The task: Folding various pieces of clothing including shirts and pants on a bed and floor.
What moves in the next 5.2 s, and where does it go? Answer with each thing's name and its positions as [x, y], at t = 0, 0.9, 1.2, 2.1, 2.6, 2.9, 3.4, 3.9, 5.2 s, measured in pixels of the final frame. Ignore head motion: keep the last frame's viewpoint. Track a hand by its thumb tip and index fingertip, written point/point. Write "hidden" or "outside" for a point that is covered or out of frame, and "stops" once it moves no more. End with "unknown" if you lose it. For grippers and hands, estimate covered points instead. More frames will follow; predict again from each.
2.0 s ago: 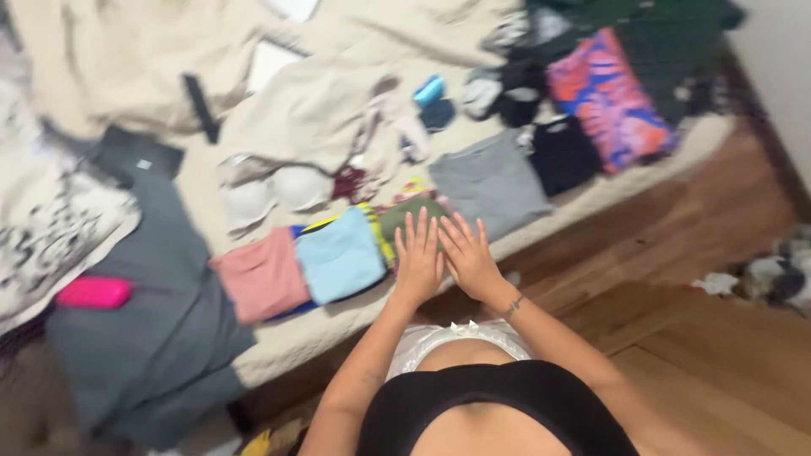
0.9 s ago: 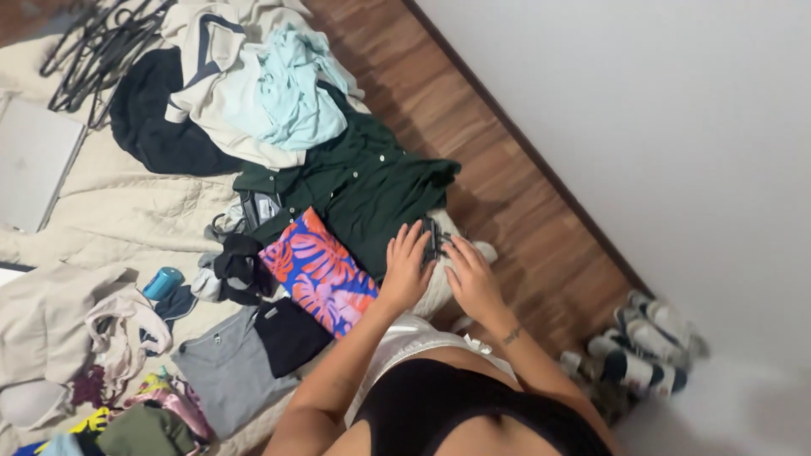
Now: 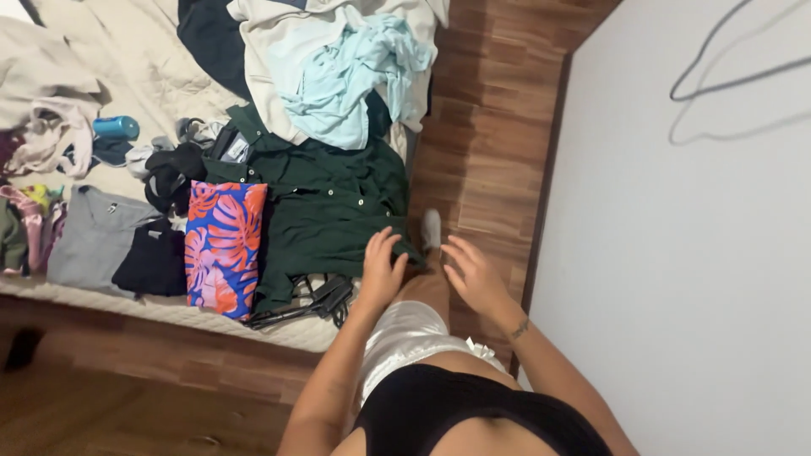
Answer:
light blue polo shirt: [348, 79] [359, 78] [370, 29] outside [365, 2] outside outside outside outside
left hand: [404, 256]/[397, 236] [386, 58]/[384, 58] outside outside outside outside outside outside outside
right hand: [446, 269]/[444, 247] [408, 74]/[392, 48] outside outside outside outside outside outside outside

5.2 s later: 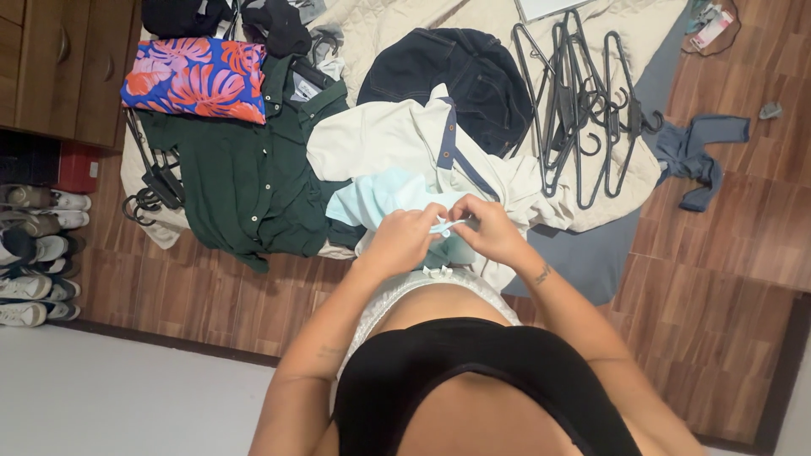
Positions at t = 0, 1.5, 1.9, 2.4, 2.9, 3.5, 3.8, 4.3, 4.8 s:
light blue polo shirt: [403, 213] [428, 203] [417, 212] [414, 210] stops
left hand: [440, 235]/[440, 214] [381, 189]/[378, 178] [424, 185]/[415, 186] [425, 199]/[410, 197] [433, 210]/[412, 216] [443, 208]/[436, 198] [442, 216]/[440, 206] [439, 208]/[441, 195] [437, 216]/[440, 209]
right hand: [454, 227]/[456, 216] [492, 201]/[487, 189] [450, 220]/[445, 189] [443, 216]/[442, 203] [465, 215]/[451, 202] [457, 212]/[450, 204] stops

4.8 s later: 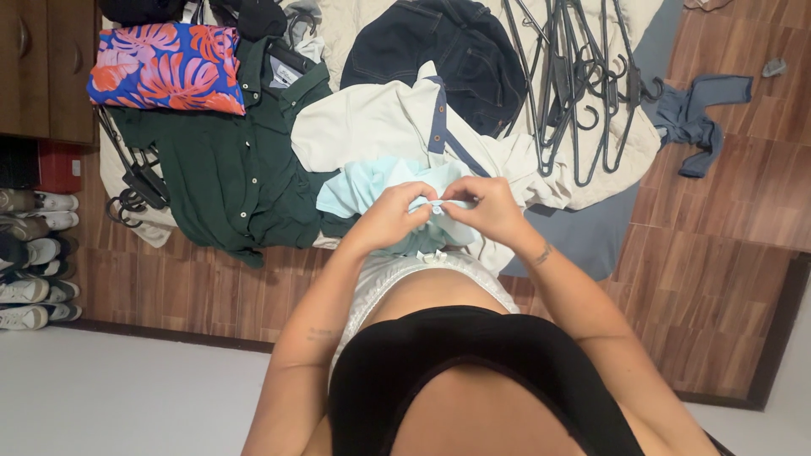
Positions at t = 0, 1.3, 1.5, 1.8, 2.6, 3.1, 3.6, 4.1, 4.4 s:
light blue polo shirt: [403, 200] [421, 202] [427, 194] [425, 191] [406, 195] [407, 199] [409, 201] [414, 177] [412, 196]
left hand: [430, 209]/[432, 201] [415, 214]/[422, 194] [387, 190]/[389, 174] [402, 181]/[398, 161] [448, 218]/[445, 180] [436, 202]/[438, 188] [427, 228]/[424, 199] [359, 192]/[362, 187] [374, 177]/[360, 149]
right hand: [445, 207]/[447, 198] [486, 182]/[486, 170] [494, 169]/[497, 164] [464, 185]/[458, 178] [454, 197]/[448, 184] [451, 199]/[448, 193] [460, 235]/[454, 222] [474, 197]/[467, 181] [468, 182]/[485, 156]

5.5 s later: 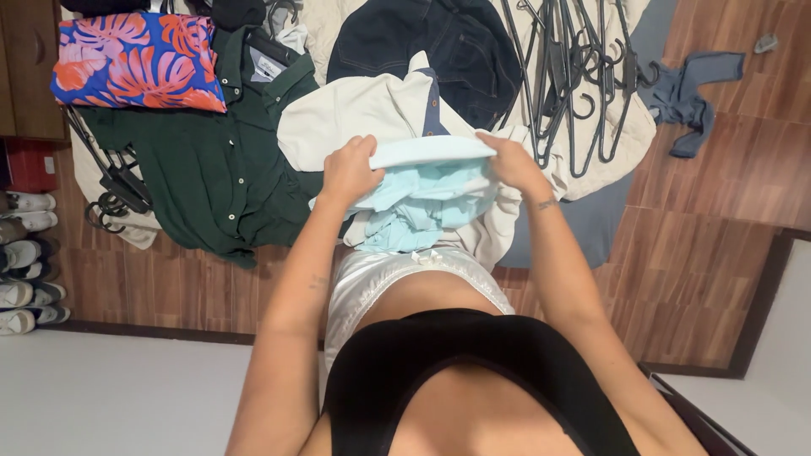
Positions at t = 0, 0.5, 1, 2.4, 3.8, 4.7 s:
light blue polo shirt: [418, 187] [417, 176] [399, 186] [416, 180] [359, 204] [429, 181]
left hand: [378, 170]/[371, 154] [340, 133]/[343, 123] [370, 127]/[367, 117] [386, 154]/[368, 135] [209, 274]/[200, 258] [358, 138]/[371, 118]
right hand: [491, 157]/[476, 131] [506, 137]/[489, 108] [420, 157]/[425, 136] [483, 118]/[472, 116] [363, 189]/[356, 175] [529, 156]/[524, 131]

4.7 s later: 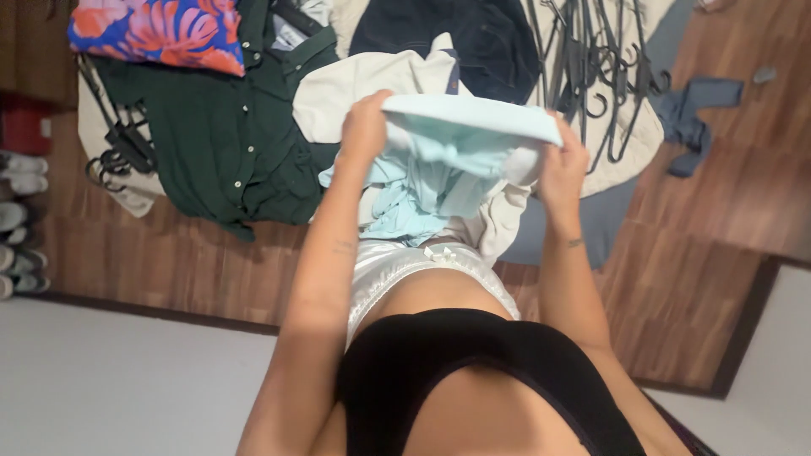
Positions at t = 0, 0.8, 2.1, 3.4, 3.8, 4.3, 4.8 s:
light blue polo shirt: [444, 158] [464, 162] [524, 111] [459, 166] [452, 166] [433, 160] [423, 153]
left hand: [376, 111]/[391, 93] [405, 189]/[380, 165] [346, 28]/[325, 35] [387, 124]/[380, 112] [428, 167]/[437, 146] [358, 128]/[367, 100] [340, 127]/[328, 114]
right hand: [545, 138]/[542, 114] [586, 156]/[609, 119] [709, 111]/[738, 84] [538, 188]/[550, 189] [464, 166]/[464, 156] [469, 164]/[473, 165] [496, 184]/[514, 145]

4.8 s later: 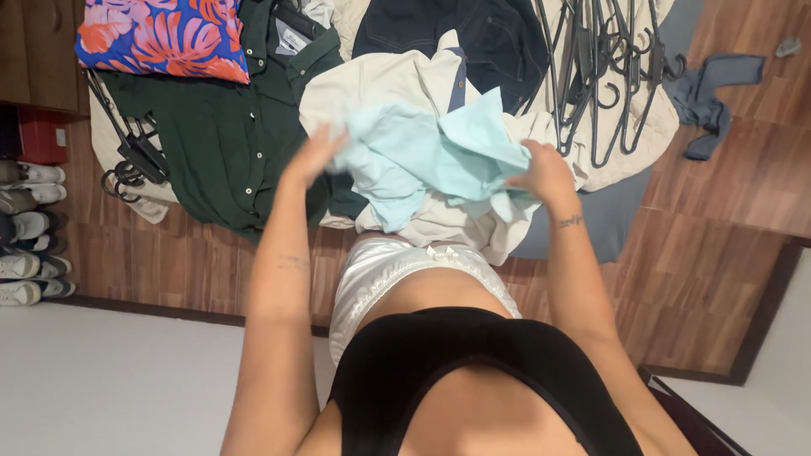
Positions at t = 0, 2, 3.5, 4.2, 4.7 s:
light blue polo shirt: [431, 155] outside [441, 117] stops
left hand: [347, 132]/[334, 118] outside [360, 138]/[358, 133] [344, 60]/[322, 28] [344, 12]/[337, 6]
right hand: [507, 184]/[524, 143] outside [585, 144]/[589, 142] [552, 77]/[574, 56] [564, 41]/[580, 32]

